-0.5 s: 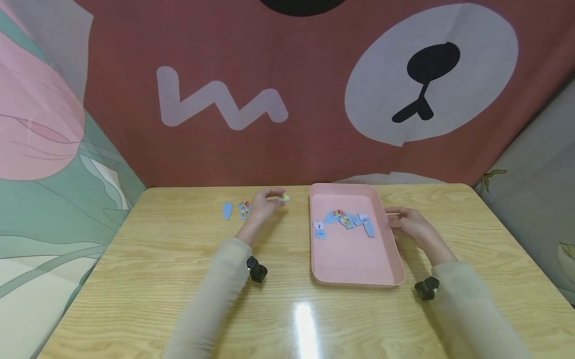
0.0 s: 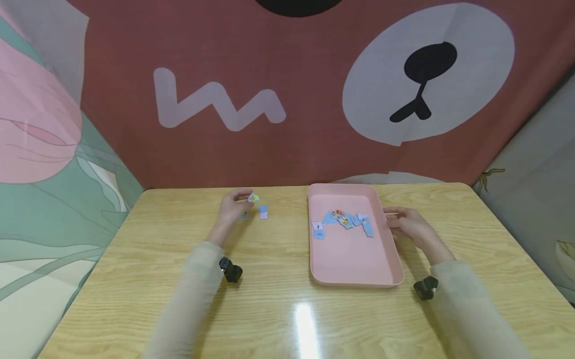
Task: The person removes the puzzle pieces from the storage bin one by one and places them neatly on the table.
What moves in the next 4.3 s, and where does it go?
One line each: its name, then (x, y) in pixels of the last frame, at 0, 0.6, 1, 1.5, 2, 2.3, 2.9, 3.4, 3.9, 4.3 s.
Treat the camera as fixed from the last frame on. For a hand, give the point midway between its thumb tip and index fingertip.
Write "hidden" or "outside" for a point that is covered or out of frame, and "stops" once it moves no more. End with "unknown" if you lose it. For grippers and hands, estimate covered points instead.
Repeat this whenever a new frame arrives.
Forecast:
small yellow-green puzzle piece: (253, 198) (226, 201) (214, 206) (209, 211) stops
left hand: (254, 197) (227, 199) (213, 203) (207, 212) (210, 212) (207, 213) (213, 205) (254, 196) (298, 201) (323, 206)

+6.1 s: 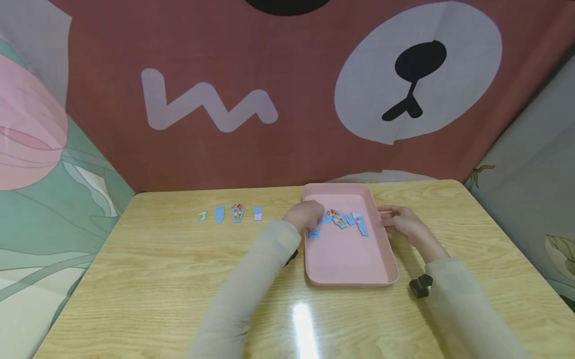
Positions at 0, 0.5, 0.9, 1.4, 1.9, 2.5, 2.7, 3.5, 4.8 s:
short pink and blue puzzle piece: (314, 233) (315, 237) (315, 240) (317, 236) (315, 218) (292, 202) (278, 201) (227, 203) (185, 215)
left hand: (317, 227) (323, 238) (322, 237) (322, 234) (318, 218) (293, 202) (278, 197) (228, 197) (183, 214)

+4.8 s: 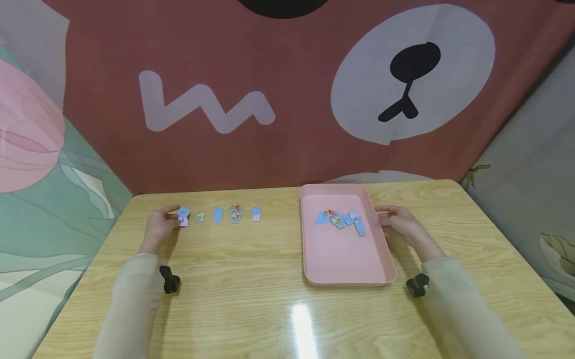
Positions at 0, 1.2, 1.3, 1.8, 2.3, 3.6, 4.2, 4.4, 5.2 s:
left hand: (181, 215) (181, 215) (184, 212) (220, 199) (271, 198) (350, 212) (359, 223) (359, 224) (356, 228)

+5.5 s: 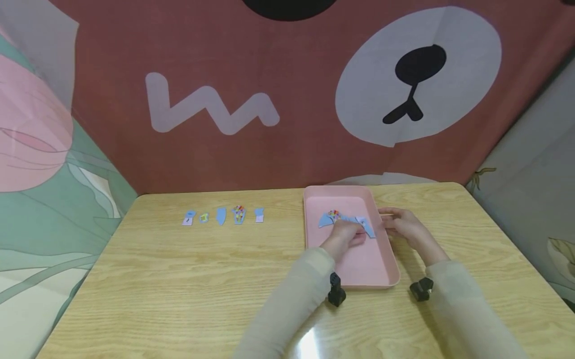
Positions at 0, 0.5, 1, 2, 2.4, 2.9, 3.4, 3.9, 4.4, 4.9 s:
long blue puzzle piece with pink end: (367, 227) (369, 227) (369, 227) (369, 218) (354, 212) (326, 211) (299, 215) (276, 224) (262, 233) (259, 236)
left hand: (365, 230) (372, 230) (373, 232) (371, 222) (353, 208) (326, 205) (299, 208) (276, 216) (263, 226) (259, 229)

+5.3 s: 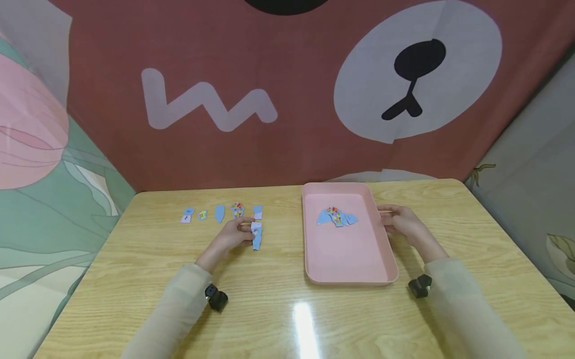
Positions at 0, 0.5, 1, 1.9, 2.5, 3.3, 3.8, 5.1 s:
left hand: (257, 229) (257, 228) (256, 226) (309, 194) (335, 186) (360, 202) (360, 209) (358, 223)

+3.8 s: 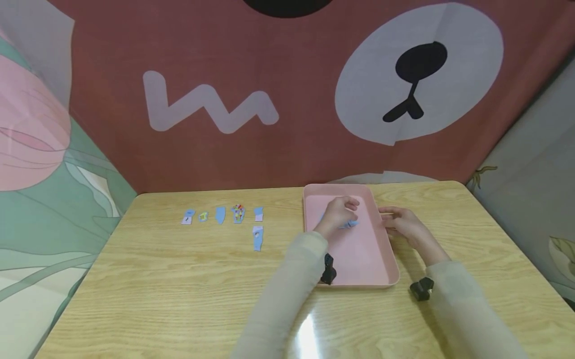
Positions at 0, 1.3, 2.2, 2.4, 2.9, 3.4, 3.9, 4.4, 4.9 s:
small plain blue puzzle piece: (352, 222) (356, 224) (358, 227) (359, 227) (366, 219) (354, 212) (325, 207) (300, 208) (267, 207)
left hand: (361, 211) (359, 225) (359, 227) (361, 225) (368, 218) (358, 210) (328, 205) (303, 206) (269, 205)

